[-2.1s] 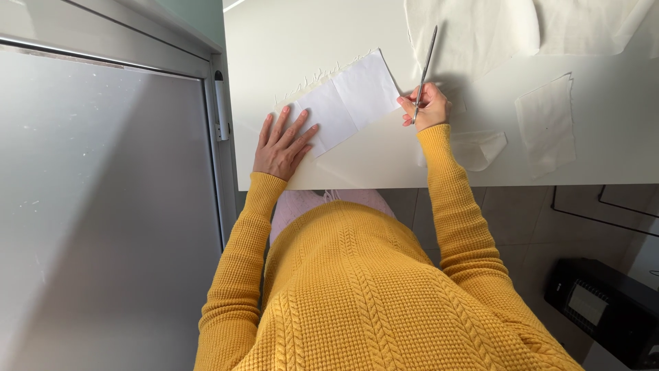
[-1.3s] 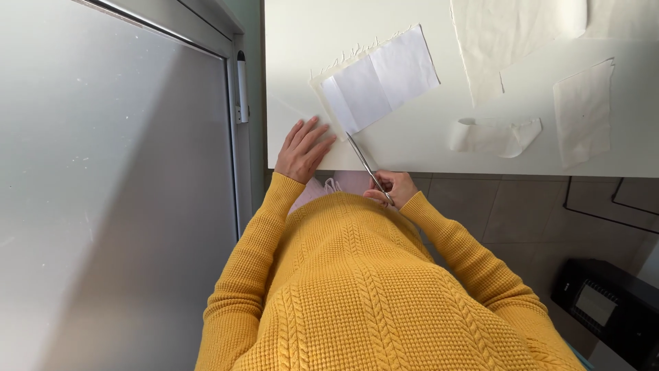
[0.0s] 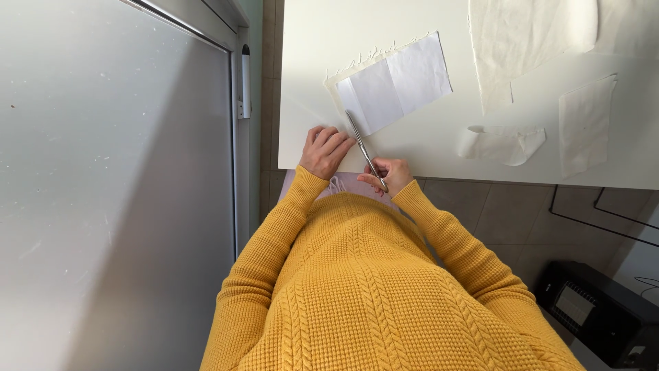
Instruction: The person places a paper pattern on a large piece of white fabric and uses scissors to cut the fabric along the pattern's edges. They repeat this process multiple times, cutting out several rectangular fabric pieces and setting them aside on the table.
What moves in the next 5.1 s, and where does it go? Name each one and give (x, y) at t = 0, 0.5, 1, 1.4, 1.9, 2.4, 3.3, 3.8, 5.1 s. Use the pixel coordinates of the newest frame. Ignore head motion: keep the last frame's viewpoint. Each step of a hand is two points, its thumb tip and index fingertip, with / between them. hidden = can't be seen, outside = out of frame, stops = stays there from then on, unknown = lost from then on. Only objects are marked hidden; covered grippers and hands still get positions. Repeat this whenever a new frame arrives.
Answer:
metal scissors: (366, 154) (362, 142) (358, 131) (355, 126) (354, 118) (369, 114) (492, 151) (465, 145) (387, 152)
white paper pattern: (394, 85) (394, 85) (394, 85) (394, 85) (394, 85) (394, 85) (383, 78) (380, 53) (402, 40)
rectangular cream fabric piece: (388, 82) (387, 80) (386, 78) (384, 77) (388, 77) (393, 80) (395, 71) (389, 49) (399, 44)
thin fabric strip: hidden hidden hidden hidden hidden (341, 106) (468, 125) stops
left hand: (345, 147)/(352, 137) (344, 148)/(351, 136) (346, 147)/(351, 136) (346, 147)/(351, 137) (344, 144)/(344, 141) (350, 149)/(351, 144) (397, 108)/(420, 87) (411, 64)/(414, 26) (372, 114)/(374, 110)
right hand: (358, 178)/(369, 179) (353, 166)/(364, 168) (351, 156)/(365, 159) (348, 152)/(364, 156) (343, 142)/(358, 148) (358, 143)/(373, 145) (469, 161)/(466, 170) (448, 157)/(447, 167) (376, 172)/(383, 175)

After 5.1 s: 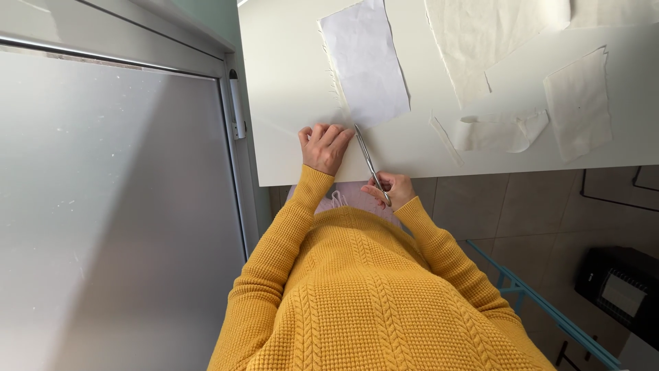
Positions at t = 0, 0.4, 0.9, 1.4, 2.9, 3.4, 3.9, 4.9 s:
metal scissors: (372, 167) (371, 165) (367, 154) (363, 143) (356, 111) (354, 102) (348, 91) (566, 173)
frayed fabric strip: hidden hidden hidden hidden (343, 92) (341, 91) (337, 85) (516, 140)
left hand: (348, 133)/(349, 130) (348, 133)/(349, 129) (347, 134)/(348, 128) (347, 132)/(348, 127) (350, 136)/(346, 133) (350, 136)/(347, 134) (349, 137)/(349, 134) (517, 149)/(517, 146)
right hand: (362, 189)/(371, 190) (362, 190)/(372, 191) (359, 180)/(370, 182) (355, 169)/(364, 171) (346, 135)/(361, 143) (346, 127)/(360, 135) (341, 117)/(358, 125) (525, 178)/(517, 186)

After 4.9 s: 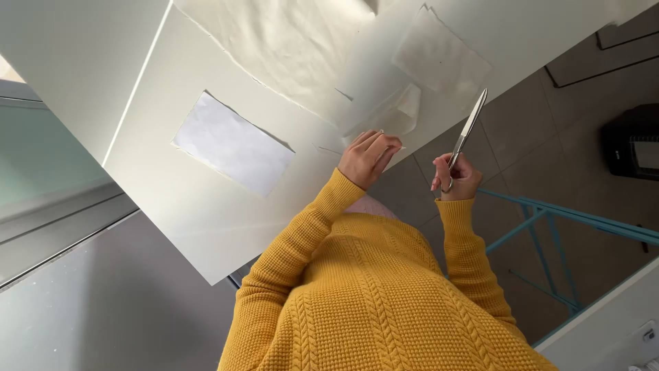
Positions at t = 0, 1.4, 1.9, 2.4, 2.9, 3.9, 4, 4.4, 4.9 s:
metal scissors: (462, 139) (424, 111) (298, 96) (302, 78) stops
white paper pattern: (233, 143) (233, 143) (233, 143) (235, 136) (344, 115) (436, 68) (455, 62) (486, 17) outside
rectangular cream fabric piece: hidden hidden hidden hidden hidden (400, 82) (393, 77) (421, 69) (413, 73)
curled cream fabric scrap: (391, 115) (317, 107) outside outside stops
frayed fabric strip: (391, 142) (340, 129) hidden hidden hidden hidden hidden hidden hidden
left hand: (397, 149)/(395, 147) (296, 96)/(297, 89) (144, 47)/(107, 17) (213, 119)/(200, 108) (308, 99)/(299, 89) (370, 49)/(369, 28) (372, 53)/(371, 28) (393, 77)/(413, 57) (374, 66)/(394, 42)
right hand: (438, 155)/(437, 164) (405, 128)/(407, 134) (321, 127)/(318, 101) (271, 134)/(269, 96) (367, 128)/(372, 122) (472, 78)/(468, 76) (496, 69)/(488, 73) (480, 51)/(509, 19) (435, 88)/(438, 74)

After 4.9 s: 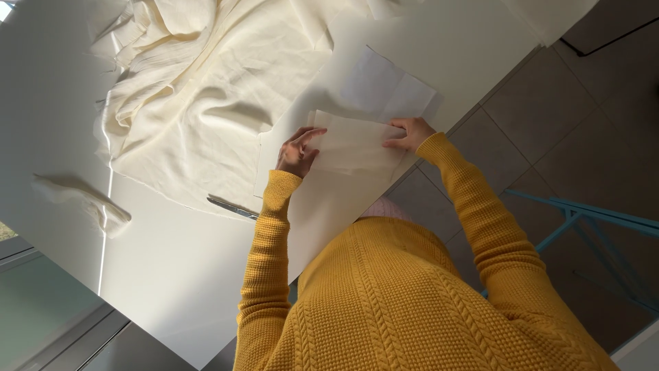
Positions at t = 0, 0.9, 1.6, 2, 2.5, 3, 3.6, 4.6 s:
metal scissors: (239, 209) (239, 209) (239, 209) (239, 209) (239, 209) (200, 252) (142, 304) (297, 170)
white paper pattern: (389, 89) (389, 89) (389, 89) (389, 89) (389, 89) (343, 143) (354, 130) (354, 130)
rectangular cream fabric piece: (355, 142) (353, 143) (386, 128) (460, 38) (503, 28) stops
rectangular cream fabric piece: (350, 155) (353, 149) (393, 137) (460, 43) (504, 31) stops
large cream fabric sheet: (214, 85) (214, 85) (214, 85) (214, 85) (214, 85) (214, 85) (214, 85) (182, 103)
left hand: (316, 152)/(324, 130) (310, 138)/(305, 120) (374, 111)/(389, 89) outside (298, 143)/(286, 130) (198, 228)/(178, 228) (142, 257)/(152, 253) (201, 195)/(216, 196)
right hand: (382, 146)/(386, 127) (384, 158)/(401, 123) (402, 138)/(403, 125) (500, 53)/(509, 44) (374, 151)/(369, 131) (333, 159)/(333, 127) (206, 282)/(191, 262) (303, 173)/(302, 174)

